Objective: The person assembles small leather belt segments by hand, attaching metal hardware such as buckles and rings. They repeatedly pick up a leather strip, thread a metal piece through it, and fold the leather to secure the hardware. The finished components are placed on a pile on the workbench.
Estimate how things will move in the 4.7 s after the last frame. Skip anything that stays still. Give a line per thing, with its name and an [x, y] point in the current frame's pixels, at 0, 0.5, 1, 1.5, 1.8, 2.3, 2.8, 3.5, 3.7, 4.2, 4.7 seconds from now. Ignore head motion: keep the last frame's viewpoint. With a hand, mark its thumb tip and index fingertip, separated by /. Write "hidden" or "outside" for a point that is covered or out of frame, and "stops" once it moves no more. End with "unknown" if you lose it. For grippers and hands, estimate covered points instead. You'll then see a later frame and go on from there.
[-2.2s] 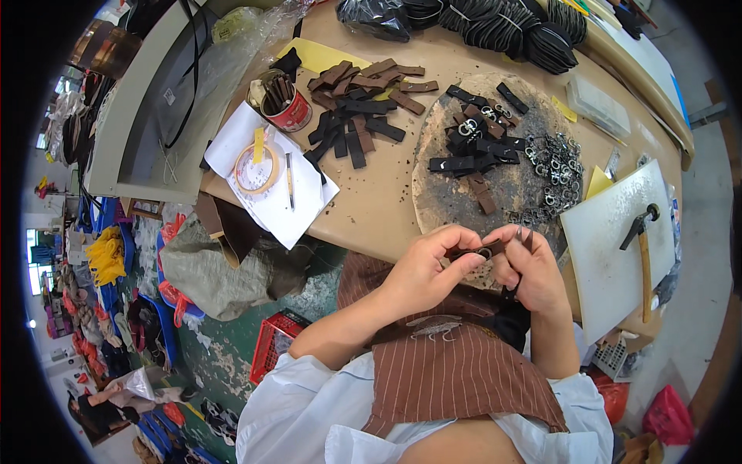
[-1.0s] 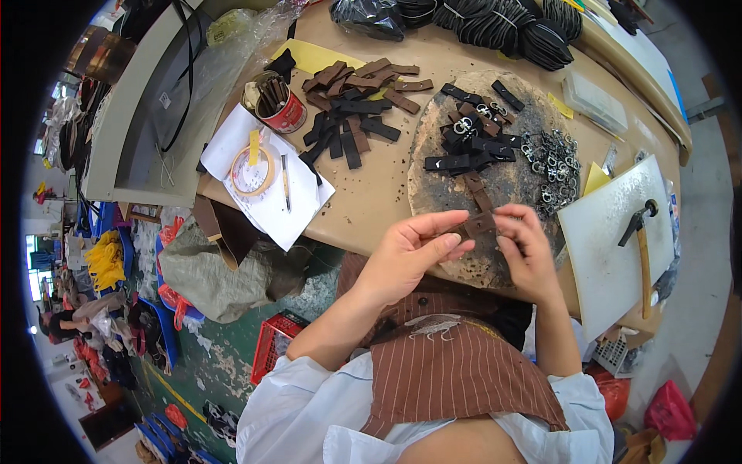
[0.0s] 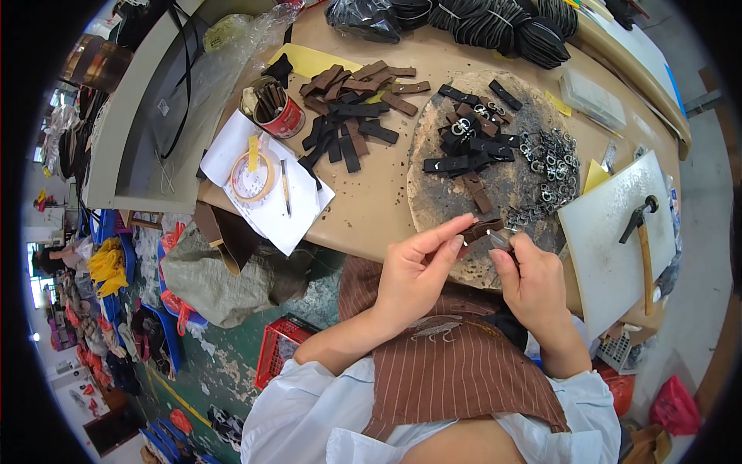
brown leather strip with buckle: [481, 230] [482, 226] [491, 237] [495, 242] [484, 252] [484, 238] [484, 138] stops
small thread snips: [502, 245] [501, 258] [484, 257] [499, 258] [509, 258] [503, 248] [544, 233] [507, 307] [515, 280] [521, 260] [521, 261]
silver metal buckle: hidden hidden hidden hidden hidden hidden [516, 219] [482, 272] [487, 252] [478, 279] [484, 273]
left hand: [457, 243]/[468, 219] [458, 235]/[467, 212] [467, 246]/[477, 219] [469, 246]/[480, 224] [465, 250]/[476, 234] [470, 239]/[471, 220] [490, 231]/[489, 207] [475, 277]/[482, 270] [477, 254]/[478, 236] [472, 278]/[473, 219] [465, 248]/[468, 226]
right hand: [494, 256]/[509, 255] [495, 271]/[505, 268] [482, 266]/[497, 274] [503, 246]/[507, 250] [488, 260]/[497, 265] [492, 243]/[496, 244] [516, 230]/[517, 223] [486, 284]/[490, 277] [486, 262]/[496, 261] [489, 286]/[482, 264] [494, 260]/[498, 260]

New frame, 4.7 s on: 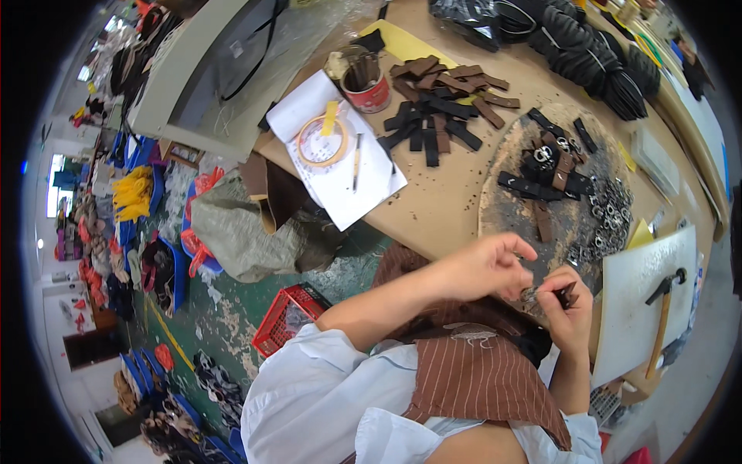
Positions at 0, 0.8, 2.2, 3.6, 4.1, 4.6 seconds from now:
small thread snips: [566, 296] [555, 263] [574, 290] [572, 285] [575, 271] [580, 277]
black leather strip: hidden [460, 180] [542, 263] [524, 280] [533, 264] [534, 273]
silver metal buckle: [531, 298] hidden [539, 276] [531, 284] [535, 266] [538, 275]
left hand: [521, 270]/[527, 250] [458, 188]/[451, 173] [524, 274]/[536, 253] [520, 289]/[525, 276] [524, 274]/[526, 258] [526, 275]/[532, 264]
right hand: [542, 289]/[546, 290] [537, 261]/[549, 257] [540, 285]/[548, 277] [534, 289]/[542, 276] [544, 273]/[549, 259] [541, 282]/[548, 271]

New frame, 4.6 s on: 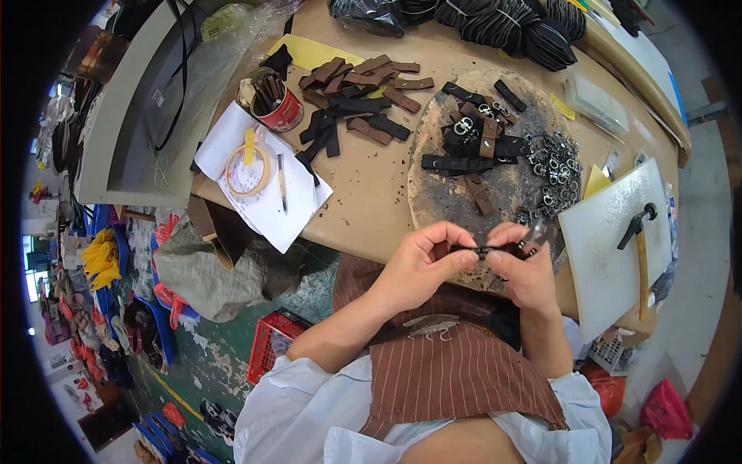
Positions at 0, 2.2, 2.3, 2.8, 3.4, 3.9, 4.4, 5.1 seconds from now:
small thread snips: [530, 242] [507, 246] [500, 239] [504, 253] [507, 270] [524, 222] [531, 267] [511, 276]
black leather strip: [478, 251] [480, 223] [481, 225] [487, 236] [477, 265] [464, 212] [449, 165] [449, 165]
silver metal buckle: [482, 252] hidden hidden hidden hidden hidden [449, 165] [449, 165]
left hand: [469, 254]/[474, 242] [456, 235]/[463, 201] [456, 239]/[465, 206] [460, 241]/[470, 210] [467, 273]/[476, 246] [457, 186]/[468, 170] [478, 257]/[487, 251] [473, 261]/[479, 241]
right hand: [488, 258]/[493, 245] [494, 247]/[507, 243] [494, 247]/[503, 246] [507, 243]/[503, 249] [490, 269]/[501, 277] [529, 226]/[529, 202] [498, 272]/[498, 249] [481, 266]/[495, 261]

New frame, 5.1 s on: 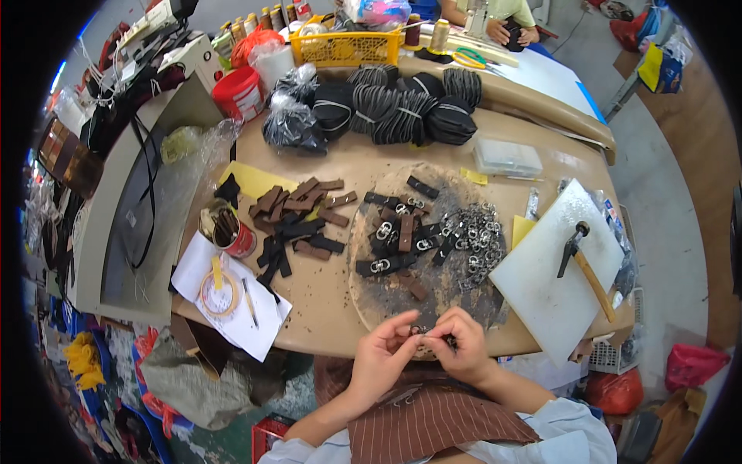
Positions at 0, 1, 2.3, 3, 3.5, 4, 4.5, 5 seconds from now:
small thread snips: [451, 342] [456, 348] [484, 332] [465, 336] [454, 313] [456, 304] [439, 317] [422, 329]
black leather strip: hidden hidden [424, 321] [424, 334] [427, 324] [416, 325] [411, 321] [414, 310]
silver metal buckle: [419, 332] [425, 352] [439, 339] [428, 342] [424, 333] [420, 325] hidden hidden
left hand: [416, 339]/[417, 322] [422, 353]/[418, 320] [412, 334]/[413, 301] [413, 342]/[418, 321] [416, 344]/[411, 304] [411, 332]/[411, 320] [398, 329]/[408, 309] [394, 321]/[398, 295]
right hand: [423, 342]/[432, 335] [431, 355]/[425, 345] [440, 346]/[447, 336] [429, 346]/[433, 336] [423, 332]/[418, 311] [430, 324]/[428, 314] [455, 316]/[443, 304] [413, 339]/[423, 325]

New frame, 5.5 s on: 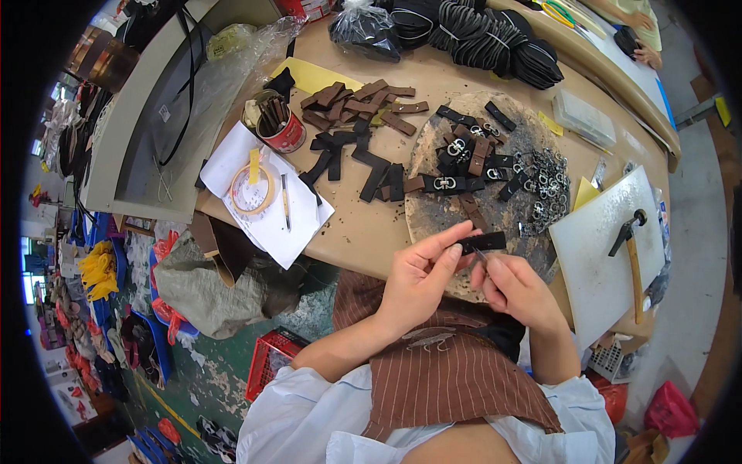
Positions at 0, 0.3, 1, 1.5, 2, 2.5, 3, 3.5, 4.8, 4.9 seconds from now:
brown leather strip with buckle: [478, 157] [478, 157] [478, 157] [478, 157] [478, 157] [478, 157] [478, 157] [478, 157] [481, 149] [488, 142]
small thread snips: [482, 259] [503, 262] [498, 255] [513, 238] [511, 268] [508, 270] [502, 284] hidden hidden hidden
black leather strip: [481, 242] [472, 236] [484, 245] [486, 247] [480, 261] [478, 269] [480, 276] [485, 174] stops
brown leather strip: [472, 211] [472, 211] [472, 211] [472, 211] [472, 211] [472, 211] [472, 211] [472, 211] [487, 207] [491, 199]
left hand: [456, 251]/[468, 223] [451, 246]/[458, 215] [458, 265]/[471, 236] [461, 259]/[472, 229] [464, 262]/[475, 247] [470, 278]/[478, 261] [466, 267]/[471, 266] [432, 238]/[430, 223] [489, 218]/[484, 161] [497, 191]/[496, 141]
right hand: [490, 263]/[482, 284] [486, 264]/[498, 262] [502, 262]/[498, 287] [507, 247]/[489, 254] [491, 265]/[503, 275] [492, 271]/[504, 280] [484, 285]/[492, 284] [630, 253]/[637, 249] [645, 252]/[642, 253] [642, 247]/[639, 241]

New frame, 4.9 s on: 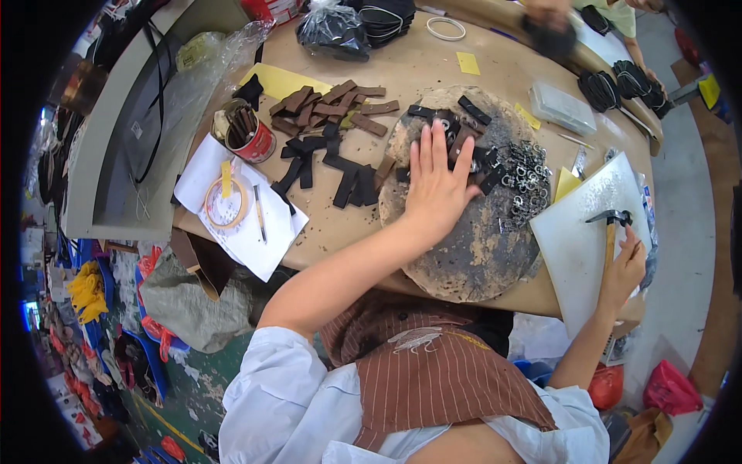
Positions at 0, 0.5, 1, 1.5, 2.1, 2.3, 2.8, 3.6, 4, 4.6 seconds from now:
brown leather strip with buckle: [463, 139] [478, 121] stops
small thread snips: hidden [516, 211] [507, 240] [515, 244] [512, 272] [517, 285] [496, 282] [505, 284] [508, 260] [515, 269]
silver metal buckle: hidden hidden [474, 226] [474, 236] [474, 262] [477, 268] [473, 250] [468, 296] [476, 261] [480, 271]
brown leather strip: [468, 196] [483, 156] stops
left hand: [474, 188]/[471, 137] [468, 238]/[471, 205] [469, 241]/[467, 221] [467, 249]/[473, 238] [461, 258]/[463, 254] [466, 265]/[466, 259] [463, 255]/[467, 242] [465, 287]/[463, 245] [395, 203]/[382, 193] [381, 194]/[378, 187]
right hand: [627, 235]/[624, 229] [513, 213]/[516, 200] [487, 229]/[480, 226] [490, 239]/[489, 227] [480, 272]/[483, 253] [482, 277]/[487, 264] [470, 267]/[483, 258] [474, 294]/[474, 287] [481, 265]/[483, 256] [481, 272]/[484, 254]

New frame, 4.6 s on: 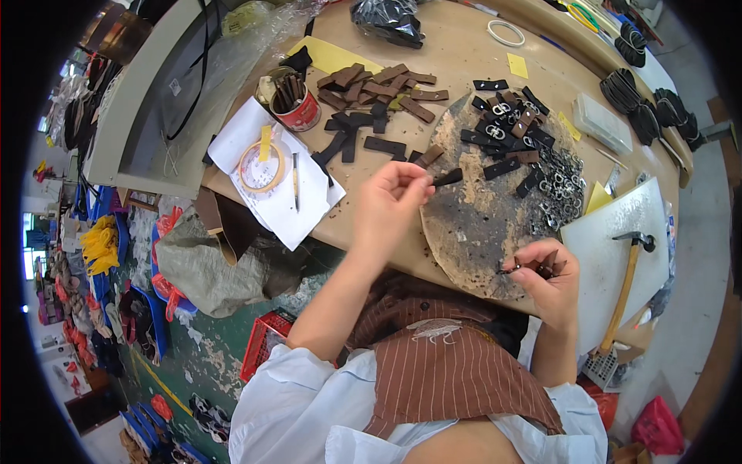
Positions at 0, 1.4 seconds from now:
small thread snips: [545, 270] [552, 291]
silver metal buckle: [511, 268] [512, 292]
black leather strip: [445, 179] [504, 237]
left hand: [423, 178]/[420, 171] [497, 240]/[499, 227]
right hand: [512, 269]/[518, 252] [517, 293]/[526, 283]

